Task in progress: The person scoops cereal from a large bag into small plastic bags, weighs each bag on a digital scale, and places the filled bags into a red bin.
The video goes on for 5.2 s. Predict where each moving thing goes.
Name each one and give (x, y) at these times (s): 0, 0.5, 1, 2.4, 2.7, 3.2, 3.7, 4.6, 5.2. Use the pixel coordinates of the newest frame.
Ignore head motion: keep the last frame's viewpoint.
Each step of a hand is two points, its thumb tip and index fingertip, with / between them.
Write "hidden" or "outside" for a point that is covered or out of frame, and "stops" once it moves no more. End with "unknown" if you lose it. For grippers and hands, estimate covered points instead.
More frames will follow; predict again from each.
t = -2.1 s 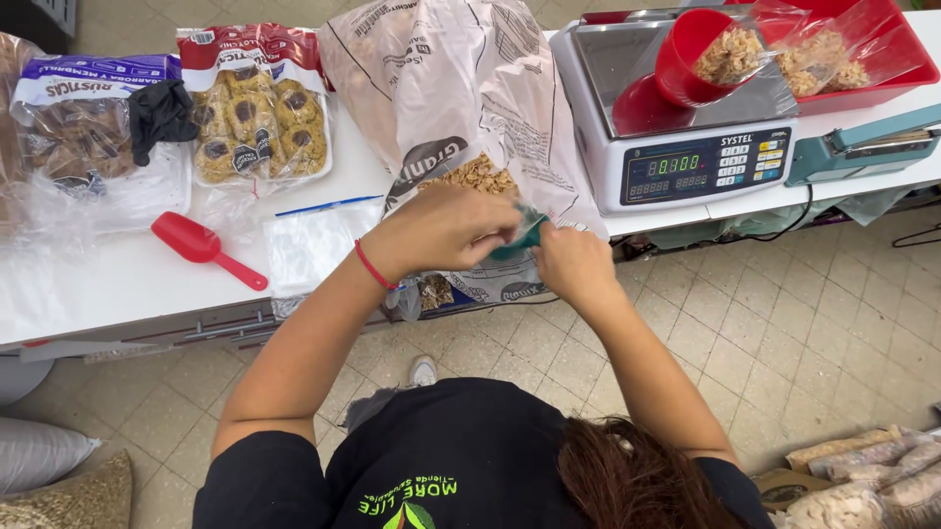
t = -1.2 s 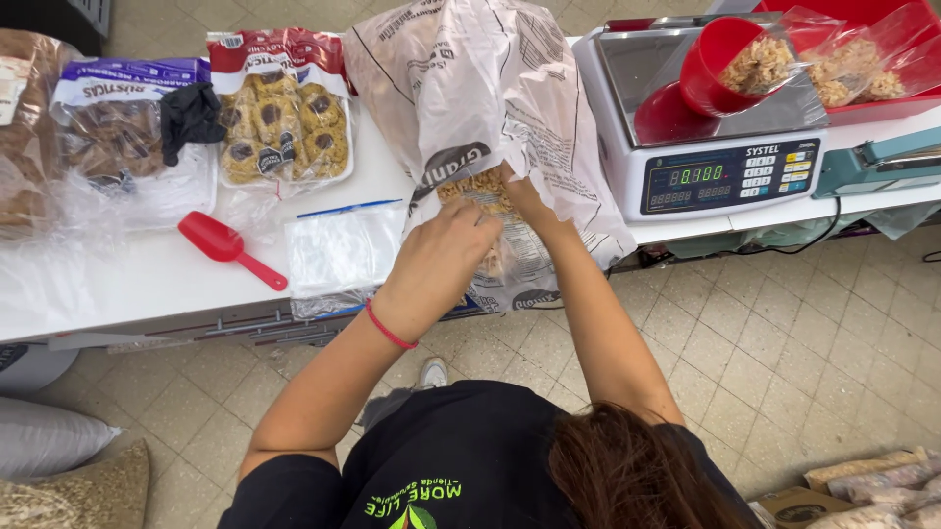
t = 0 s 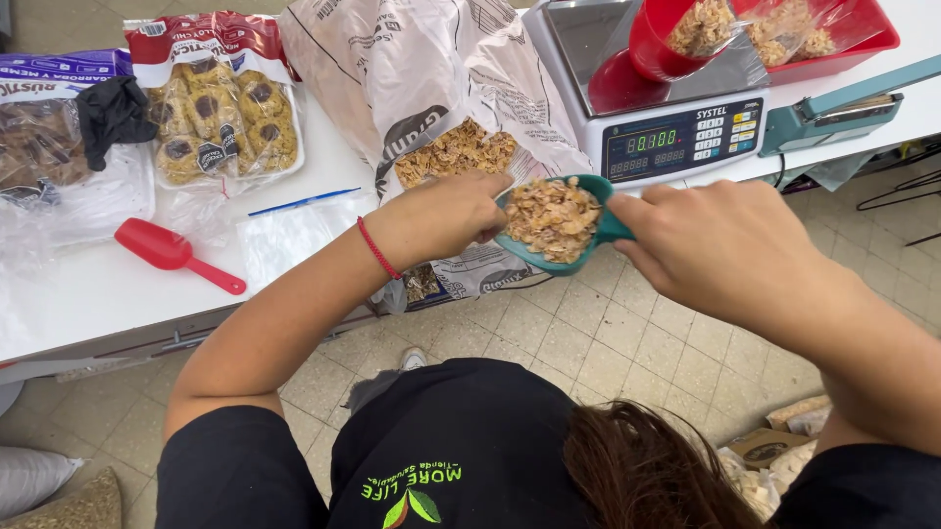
teal plastic scoop: (562, 223) (538, 207) (539, 248) hidden (504, 184) (557, 217) (529, 216) (417, 153) (417, 153)
small clear cereal bag: (493, 228) (489, 200) (485, 172) (461, 216) (453, 218) (477, 229) (482, 218) (497, 185) (666, 184)
left hand: (473, 226)/(479, 241) (468, 225)/(472, 231) (464, 177)/(471, 148) (446, 244)/(450, 246) (438, 237)/(441, 240) (451, 242)/(452, 252) (460, 244)/(452, 258) (500, 181)/(514, 175) (660, 187)/(679, 185)
right hand: (616, 246)/(647, 224) (609, 198)/(640, 206) (590, 276)/(593, 256) (466, 184)/(469, 167) (547, 225)/(559, 199) (621, 241)/(634, 214) (600, 190)/(626, 201) (551, 244)/(507, 213) (574, 273)/(589, 235)

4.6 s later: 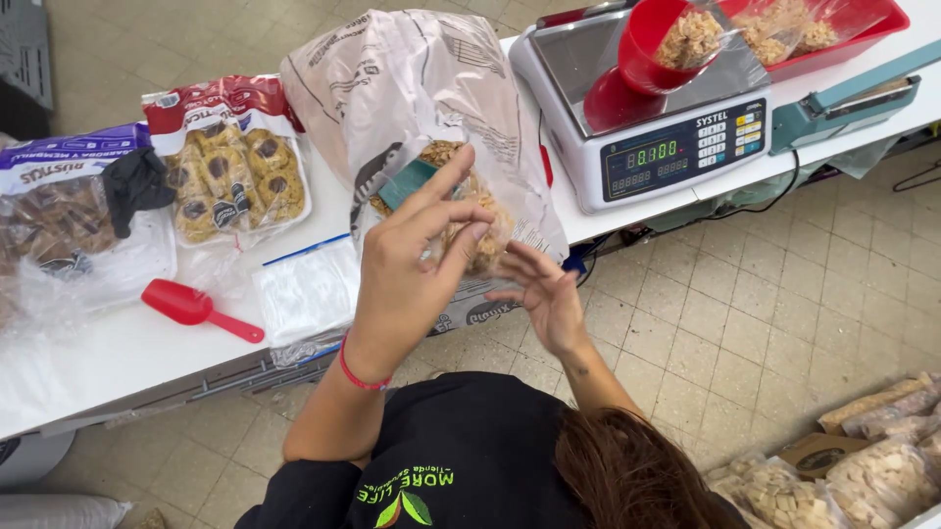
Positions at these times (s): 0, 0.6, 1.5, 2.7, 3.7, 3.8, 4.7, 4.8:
teal plastic scoop: (407, 184) (407, 184) hidden hidden hidden hidden (428, 204) (423, 196)
small clear cereal bag: (478, 232) (567, 231) (727, 41) (683, 37) stops
small clear cereal bag: (690, 38) (690, 38) (710, 32) outside outside stops
left hand: (483, 226)/(495, 219) (637, 223)/(656, 221) outside (763, 9)/(771, 3) (850, 39)/(862, 23) (836, 83)/(842, 72) (427, 274)/(422, 253) (404, 246)/(399, 222)
right hand: (552, 271)/(507, 242) (579, 296)/(591, 257) (752, 16)/(744, 3) outside outside outside (467, 262)/(463, 208) (462, 257)/(457, 204)

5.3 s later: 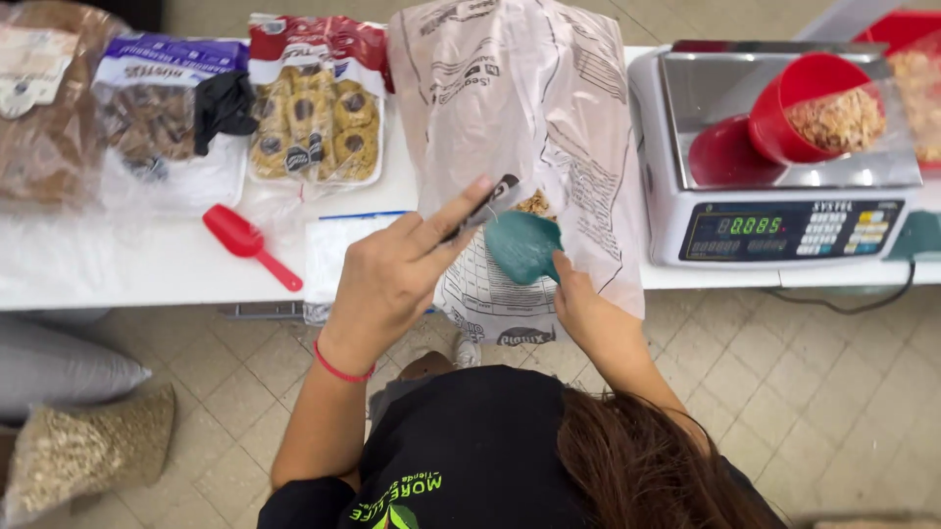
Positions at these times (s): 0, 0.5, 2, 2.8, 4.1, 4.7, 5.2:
teal plastic scoop: (525, 247) (506, 236) outside outside outside outside outside
small clear cereal bag: (838, 119) (838, 119) (897, 126) (782, 143) (850, 124) (858, 126) (838, 137)
large white cereal sack: (518, 154) (507, 159) (476, 184) stops
left hand: (451, 236)/(465, 238) (424, 235)/(460, 223) outside/(939, 185) (876, 114)/(882, 117) outside (934, 105)/outside (879, 160)/(870, 112)
right hand: (561, 286)/(558, 253) (501, 253)/(512, 225) outside outside outside outside outside

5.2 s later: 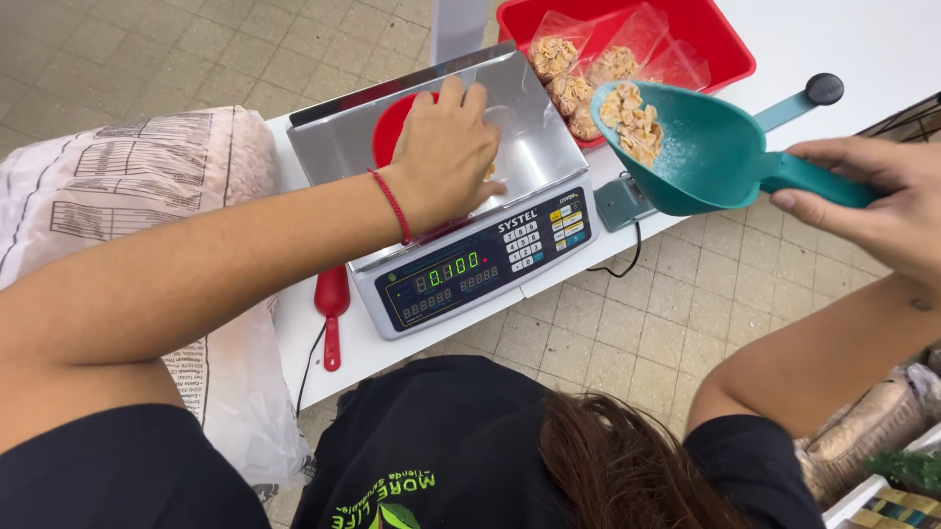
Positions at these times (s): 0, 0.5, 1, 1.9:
teal plastic scoop: (698, 151) (684, 202) (678, 225) (659, 207)
small clear cereal bag: (490, 159) (531, 23) outside (646, 16)
left hand: (505, 186)/(475, 143) (546, 2)/(500, 6) outside (651, 10)/outside
right hand: (775, 203)/(787, 157) (745, 259)/(743, 221) (741, 255)/(733, 220) (721, 220)/(710, 189)

